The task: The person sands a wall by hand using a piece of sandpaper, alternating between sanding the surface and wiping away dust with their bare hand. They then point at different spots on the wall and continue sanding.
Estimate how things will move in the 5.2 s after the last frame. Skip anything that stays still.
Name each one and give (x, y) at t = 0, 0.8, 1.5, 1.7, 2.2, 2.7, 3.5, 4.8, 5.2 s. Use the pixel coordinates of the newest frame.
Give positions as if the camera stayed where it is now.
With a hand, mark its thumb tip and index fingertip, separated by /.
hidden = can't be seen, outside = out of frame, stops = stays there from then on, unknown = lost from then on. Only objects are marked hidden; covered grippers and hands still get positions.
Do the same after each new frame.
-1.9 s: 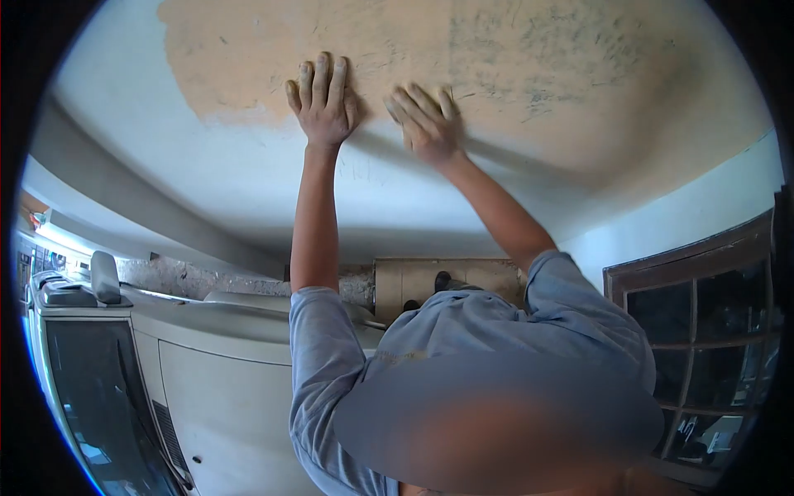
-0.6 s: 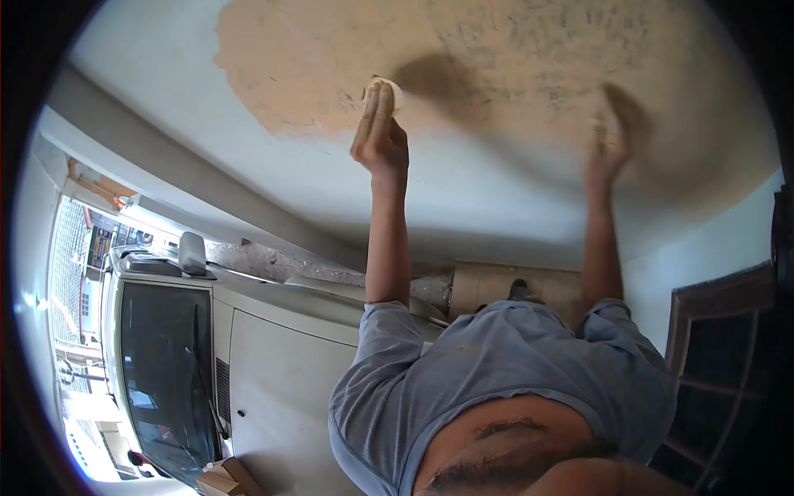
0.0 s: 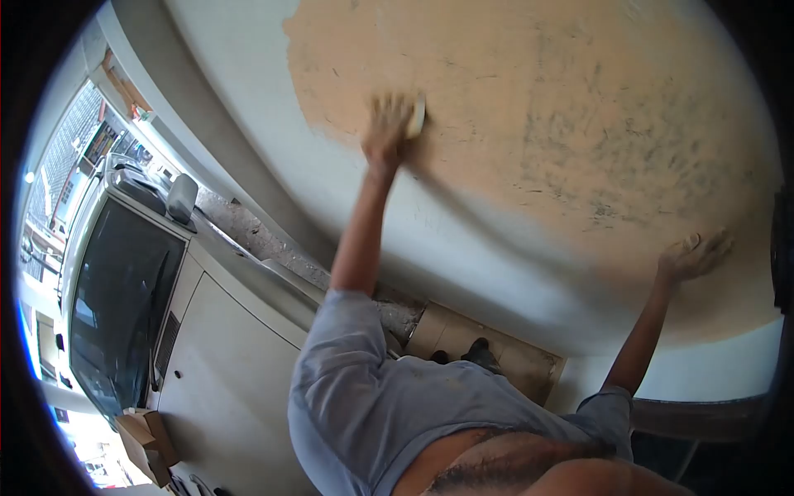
folded piece of sandpaper: (403, 114) (303, 58) outside (429, 162) (401, 104) (379, 13) (475, 188) (558, 127) (501, 202)
left hand: (402, 115)/(410, 101) (309, 68)/(307, 53) (352, 12)/outside (430, 169)/(434, 156) (409, 108)/(401, 90) (391, 28)/(380, 12) (476, 190)/(480, 179) (561, 142)/(565, 111) (507, 200)/(511, 182)

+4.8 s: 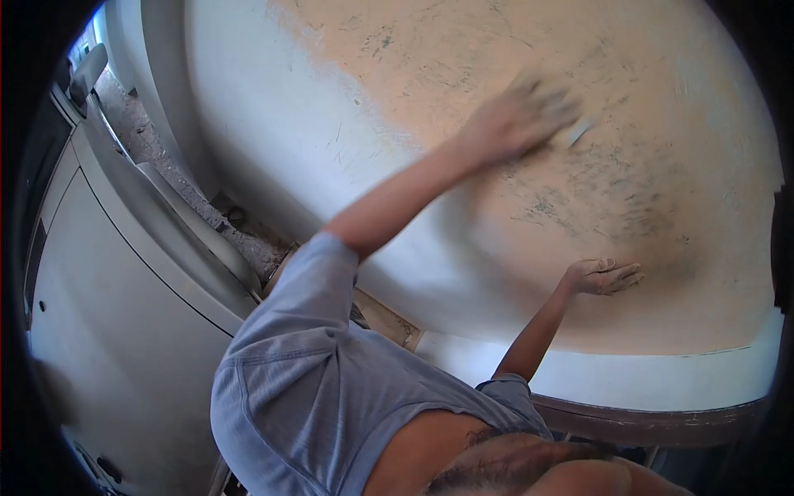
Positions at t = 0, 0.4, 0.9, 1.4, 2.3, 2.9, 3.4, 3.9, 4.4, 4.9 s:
folded piece of sandpaper: (561, 120) (443, 161) (451, 41) (402, 8) outside outside (461, 58) (450, 135) (524, 98) (576, 62)
left hand: (552, 134)/(580, 113) (449, 161)/(464, 146) (443, 54)/(465, 33) outside outside outside (458, 67)/(470, 48) (450, 147)/(457, 130) (513, 108)/(536, 90) (564, 80)/(590, 59)

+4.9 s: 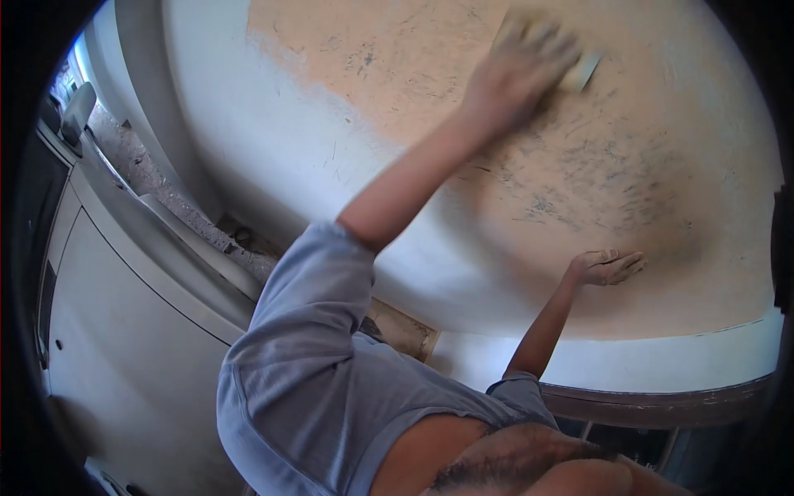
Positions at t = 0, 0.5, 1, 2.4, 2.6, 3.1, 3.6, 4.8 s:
folded piece of sandpaper: (561, 60) (613, 19) (496, 43) outside (277, 74) (320, 84) (369, 52) (435, 112)
left hand: (550, 80)/(574, 55) (580, 48)/(602, 26) (477, 62)/(499, 41) outside (278, 71)/(280, 57) (323, 86)/(325, 70) (367, 54)/(378, 40) (432, 113)/(443, 103)

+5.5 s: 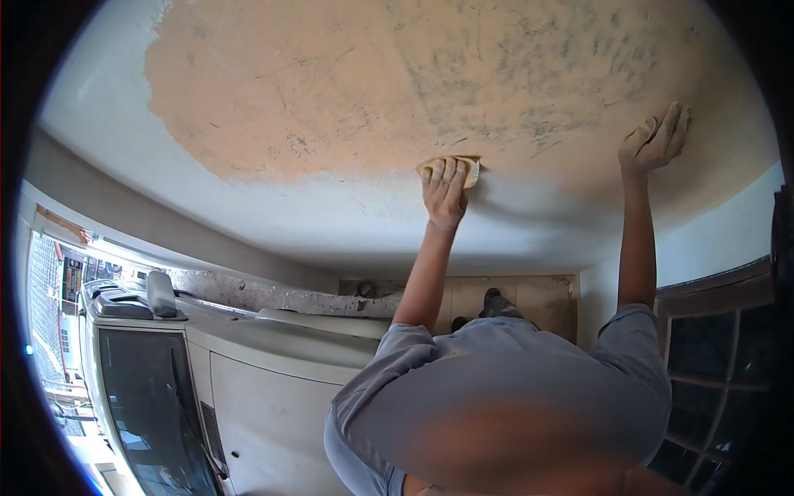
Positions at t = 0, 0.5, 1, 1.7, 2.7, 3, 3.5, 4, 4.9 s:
folded piece of sandpaper: (453, 171) (481, 159) (514, 101) (548, 139) (499, 140) outside outside (703, 32) (695, 121)
left hand: (457, 171)/(459, 161) (480, 156)/(484, 146) (508, 108)/(522, 87) (447, 127)/(446, 110) (380, 95)/(347, 58) stops
right hand: (652, 119)/(674, 101) (653, 120)/(675, 103) (644, 133)/(665, 115) (557, 167)/(567, 173) (481, 140)/(473, 125) unknown

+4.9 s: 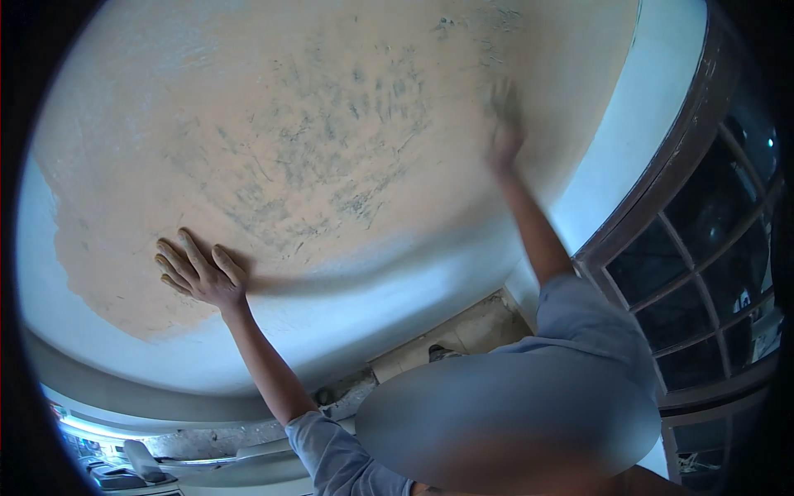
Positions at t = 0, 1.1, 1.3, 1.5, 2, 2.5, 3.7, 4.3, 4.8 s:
folded piece of sandpaper: (502, 99) (555, 23) (508, 143) (533, 36) (487, 80) (455, 149) (392, 212) (345, 204) (266, 201)
right hand: (488, 118)/(486, 95) (549, 26)/(544, 19) (510, 136)/(508, 113) (521, 48)/(519, 25) (475, 100)/(464, 76) (442, 160)/(433, 135) (387, 211)/(370, 196) (329, 216)/(319, 194) (267, 225)/(250, 211)

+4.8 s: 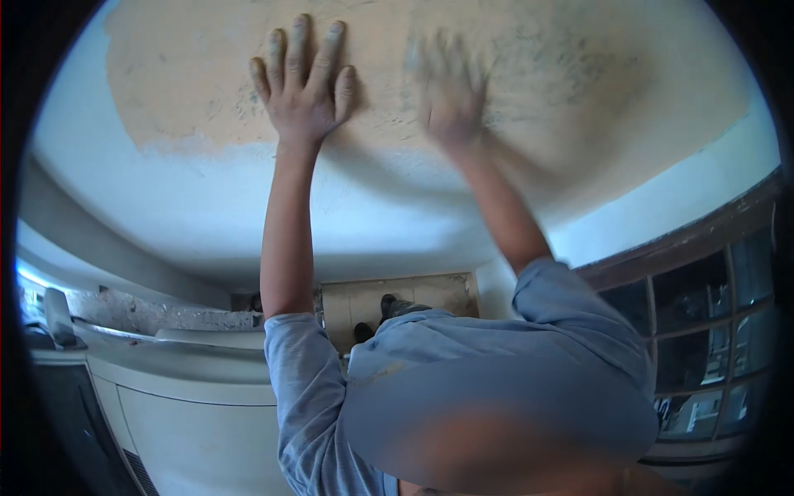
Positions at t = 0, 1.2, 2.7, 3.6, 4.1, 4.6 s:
folded piece of sandpaper: (442, 60) (370, 104) outside (567, 142) (578, 139) (609, 78)
left hand: (348, 64)/(332, 28) (264, 76)/(272, 40) (270, 78)/(276, 44) (283, 76)/(276, 41) (287, 77)/(276, 42) unknown
right hand: (424, 79)/(415, 56) (355, 119)/(337, 104) outside (558, 139)/(562, 121) (571, 131)/(575, 114) (596, 72)/(600, 55)

